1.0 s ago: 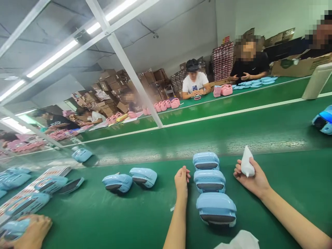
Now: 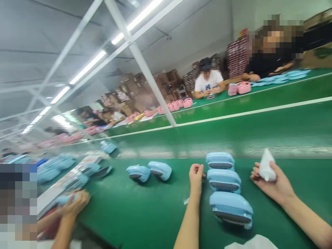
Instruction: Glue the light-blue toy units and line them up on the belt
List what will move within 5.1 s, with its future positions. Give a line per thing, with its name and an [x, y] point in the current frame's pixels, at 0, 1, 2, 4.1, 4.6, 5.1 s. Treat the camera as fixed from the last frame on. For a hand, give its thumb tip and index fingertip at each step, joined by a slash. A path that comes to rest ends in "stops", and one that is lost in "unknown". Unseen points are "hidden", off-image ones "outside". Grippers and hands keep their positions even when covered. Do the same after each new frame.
white glue tube: [267, 165] [262, 160] [265, 162] hidden hidden hidden
left hand: [202, 165]/[199, 169] [204, 163]/[200, 167] [197, 162]/[204, 170] outside unknown
right hand: [265, 164]/[257, 164] [262, 157]/[255, 160] [264, 159]/[257, 162] unknown

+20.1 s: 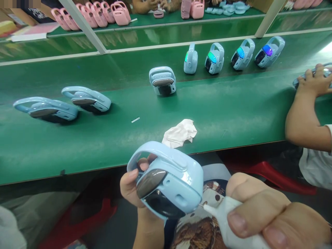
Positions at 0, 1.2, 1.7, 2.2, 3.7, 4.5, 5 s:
white glue tube: hidden hidden hidden [234, 125] hidden [184, 56] [209, 41]
light-blue toy unit: [167, 181] [76, 142] [61, 137] [45, 131] stops
light-blue toy unit with glowing strip: [190, 59] [190, 59] [190, 59] [190, 59] hidden [168, 107] [169, 108]
light-blue toy unit with glowing strip: [214, 59] [214, 59] [214, 59] [214, 59] [214, 59] [214, 59] [189, 59]
left hand: [137, 168]/[142, 172] [45, 141]/[50, 137] unknown

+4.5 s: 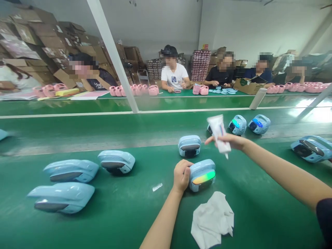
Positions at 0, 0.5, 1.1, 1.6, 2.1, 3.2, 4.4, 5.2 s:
white glue tube: [219, 133] [230, 118] [232, 129] [243, 143] [229, 155] [239, 122] [264, 116] [257, 153]
light-blue toy unit with glowing strip: [202, 175] [202, 176] [203, 177] [206, 181] stops
light-blue toy unit with glowing strip: [211, 128] [213, 127] [221, 150] [217, 155] [206, 158] [198, 161] stops
light-blue toy unit with glowing strip: [237, 125] [237, 125] [237, 125] [237, 125] [237, 125] [222, 136] [218, 148] [218, 148]
light-blue toy unit with glowing strip: [259, 124] [259, 124] [259, 124] [259, 124] [259, 124] [259, 124] [247, 123] [234, 172]
left hand: [188, 167]/[195, 169] [188, 166]/[195, 168] [191, 176]/[200, 167] [196, 173]/[202, 170] [179, 160]/[187, 156] [183, 156]/[186, 155] [181, 155]/[185, 155] [187, 157]/[185, 153]
right hand: [218, 134]/[211, 140] [220, 117]/[222, 122] [229, 132]/[227, 138] [240, 139]/[238, 148] [226, 150]/[225, 159] [235, 123]/[234, 127] [255, 115]/[252, 119] [257, 156]/[251, 164]

